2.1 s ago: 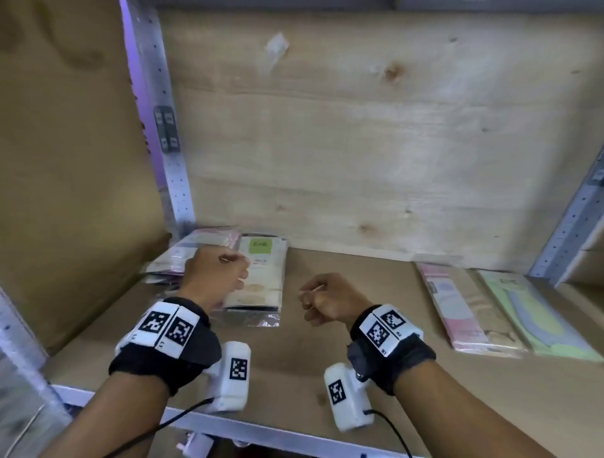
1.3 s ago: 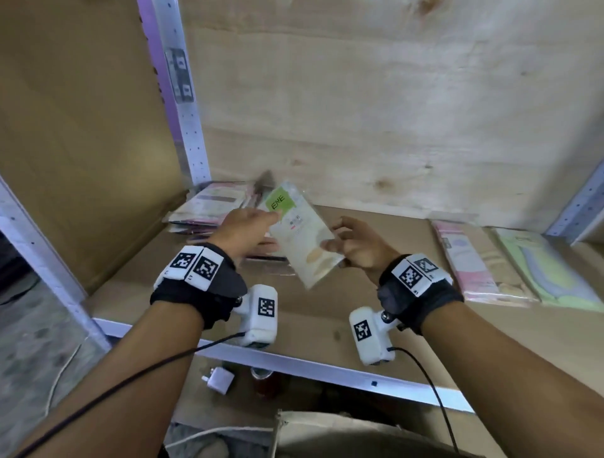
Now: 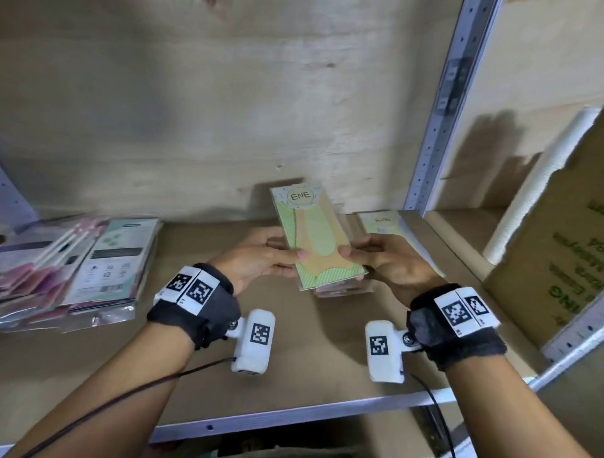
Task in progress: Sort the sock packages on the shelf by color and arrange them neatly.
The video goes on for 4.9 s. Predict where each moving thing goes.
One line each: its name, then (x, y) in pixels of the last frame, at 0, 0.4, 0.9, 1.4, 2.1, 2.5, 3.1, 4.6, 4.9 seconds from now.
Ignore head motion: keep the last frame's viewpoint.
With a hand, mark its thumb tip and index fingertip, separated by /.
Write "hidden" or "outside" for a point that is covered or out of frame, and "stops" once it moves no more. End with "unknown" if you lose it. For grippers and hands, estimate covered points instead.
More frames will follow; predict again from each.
green package of beige liner socks: (316, 236) (383, 219) (400, 243) stops
blue package of beige mesh stockings: (113, 260) (113, 260) (113, 260) (113, 260) (113, 260) (113, 260) (128, 266) (229, 296) (232, 305)
left hand: (306, 256)/(307, 241) (384, 242)/(368, 234) (395, 255)/(379, 243) (396, 252)/(376, 242) (160, 237)/(161, 248) (39, 260)/(48, 267) (54, 258)/(55, 266) (166, 243)/(166, 246) (156, 239)/(159, 267)
right hand: (342, 250)/(346, 250) (421, 250)/(419, 235) (429, 264)/(433, 256) (428, 261)/(440, 257) (272, 257)/(273, 256) (134, 267)/(152, 275) (126, 291)/(131, 284) (265, 301)/(252, 283) (270, 312)/(255, 293)

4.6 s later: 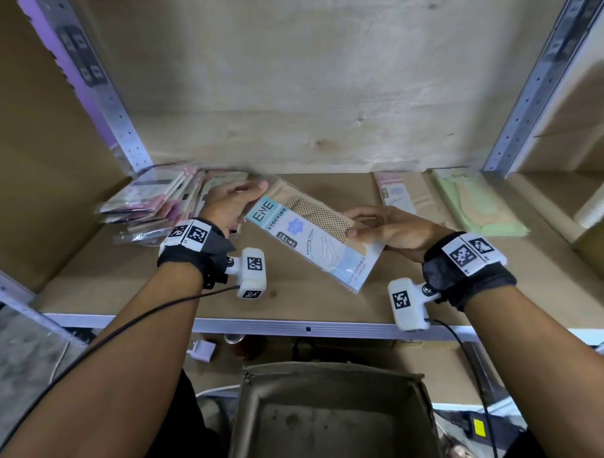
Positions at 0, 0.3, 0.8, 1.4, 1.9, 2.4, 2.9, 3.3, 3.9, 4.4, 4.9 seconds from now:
blue package of beige mesh stockings: (314, 234) (317, 242) (322, 239) (324, 210) (323, 214) (327, 216) (341, 209) (341, 208) (328, 201) stops
pink package of black stockings: (219, 183) (219, 183) (219, 183) (219, 183) (219, 183) (219, 183) (219, 183) (219, 183) (219, 183) (219, 183) (228, 211)
left hand: (266, 184)/(262, 187) (257, 180)/(259, 204) (267, 179)/(265, 205) (280, 183)/(292, 215) (313, 233)/(307, 227) (321, 228)/(312, 226) (334, 221)/(329, 216) (332, 221)/(327, 216) (220, 186)/(218, 180) (175, 193)/(174, 187) (178, 207)/(191, 192)
right hand: (351, 238)/(338, 223) (356, 248)/(341, 232) (364, 245)/(350, 231) (345, 221)/(345, 212) (340, 236)/(346, 223) (340, 235)/(350, 212) (347, 228)/(358, 207) (349, 228)/(358, 208) (290, 217)/(287, 216) (210, 219)/(226, 205) (244, 218)/(247, 211)

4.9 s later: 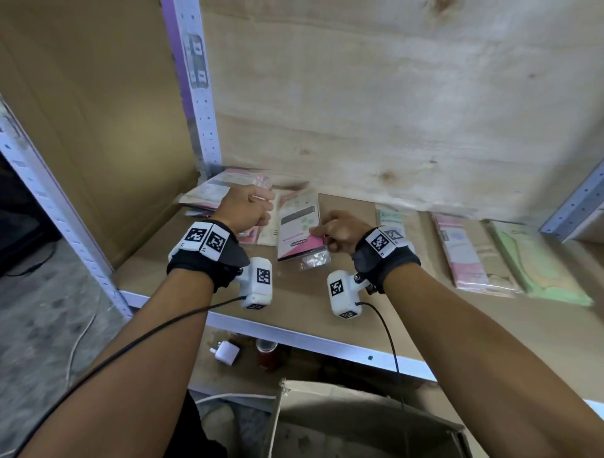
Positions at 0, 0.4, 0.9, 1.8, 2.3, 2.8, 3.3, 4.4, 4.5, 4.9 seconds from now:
pink package of black stockings: (300, 225) (348, 219) (384, 206) (374, 267) (391, 260) (399, 251) (386, 235) (347, 236) stops
left hand: (258, 213)/(271, 201) (299, 223)/(321, 212) (365, 204)/(362, 206) (341, 203)/(335, 208) (338, 195)/(327, 222) (348, 192)/(348, 221) (332, 212)/(341, 226) (327, 242)/(317, 240) (327, 241)/(316, 241) (336, 241)/(324, 238)
right hand: (314, 234)/(320, 229) (362, 206)/(360, 205) (415, 213)/(414, 213) (409, 279)/(398, 267) (432, 262)/(435, 261) (440, 253)/(440, 252) (429, 241)/(420, 239) (358, 250)/(361, 246) stops

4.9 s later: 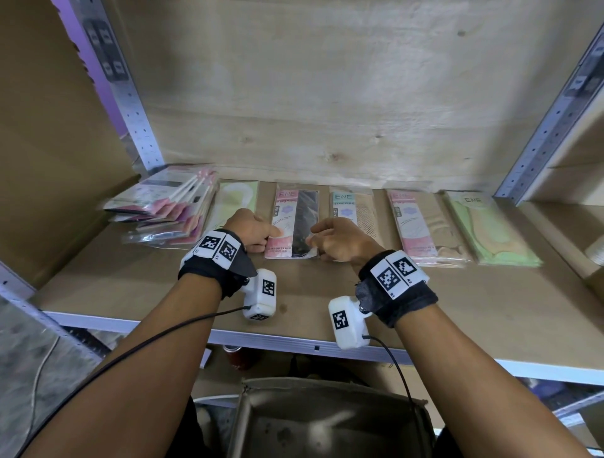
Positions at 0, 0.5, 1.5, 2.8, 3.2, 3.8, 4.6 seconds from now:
green package of white liner socks: (232, 204) (232, 204) (232, 204) (279, 232) (321, 218) (361, 201) (336, 260)
left hand: (282, 230)/(272, 228) (283, 229)/(272, 227) (202, 199)/(202, 197) (228, 176)/(228, 183) (271, 193)/(274, 194) (342, 234)/(343, 208) (296, 193)/(294, 213)
right hand: (305, 239)/(311, 231) (303, 239)/(308, 231) (233, 217)/(239, 213) (314, 227)/(310, 227) (379, 212)/(369, 210) (379, 216)/(375, 212) (360, 257)/(353, 259)

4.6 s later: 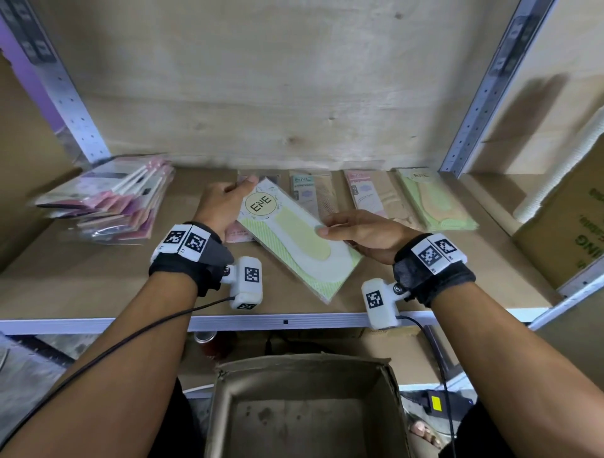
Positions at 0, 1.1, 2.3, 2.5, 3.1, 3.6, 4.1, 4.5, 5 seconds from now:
green package of white liner socks: (298, 239) (315, 199) (434, 197) stops
pink package of black stockings: (92, 181) (92, 181) (92, 181) (92, 181) (92, 181) (92, 181) (92, 181) (99, 178) (158, 184)
left hand: (254, 177)/(255, 197) (301, 216)/(297, 213) (431, 205)/(413, 193) (428, 205)/(412, 189) (413, 183)/(396, 178) (232, 178)/(234, 186) (61, 160)/(73, 173) (71, 179)/(79, 199) (129, 158)/(136, 174)
right hand: (319, 232)/(314, 236) (334, 216)/(334, 203) (471, 209)/(474, 202) (471, 211)/(473, 204) (466, 191)/(465, 188) (309, 200)/(308, 200) (170, 204)/(161, 196) (117, 188)/(130, 184) (198, 202)/(194, 196)

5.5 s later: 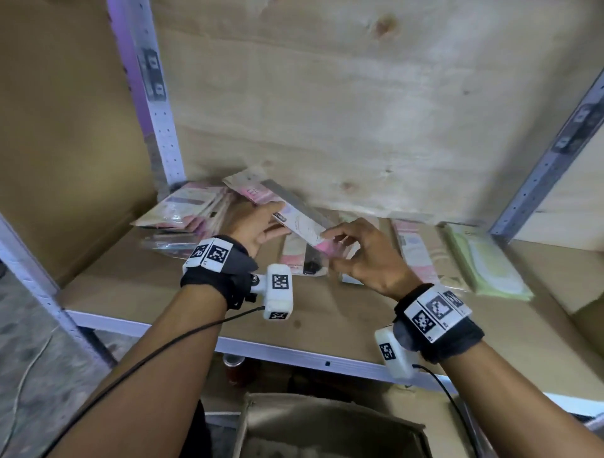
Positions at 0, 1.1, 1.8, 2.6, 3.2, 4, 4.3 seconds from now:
pink package of black stockings: (286, 212) (335, 268) (325, 258) (309, 227) (307, 238) (303, 231) (303, 231)
left hand: (284, 206)/(286, 206) (286, 202)/(279, 230) (248, 193)/(260, 219) (290, 256)/(288, 248) (287, 263)/(283, 261) (247, 207)/(251, 210) (168, 200)/(172, 204)
right hand: (325, 263)/(323, 237) (375, 273)/(368, 273) (370, 270)/(362, 265) (322, 246)/(329, 245) (319, 262)/(328, 256) (317, 237)/(322, 227) (260, 233)/(256, 229)

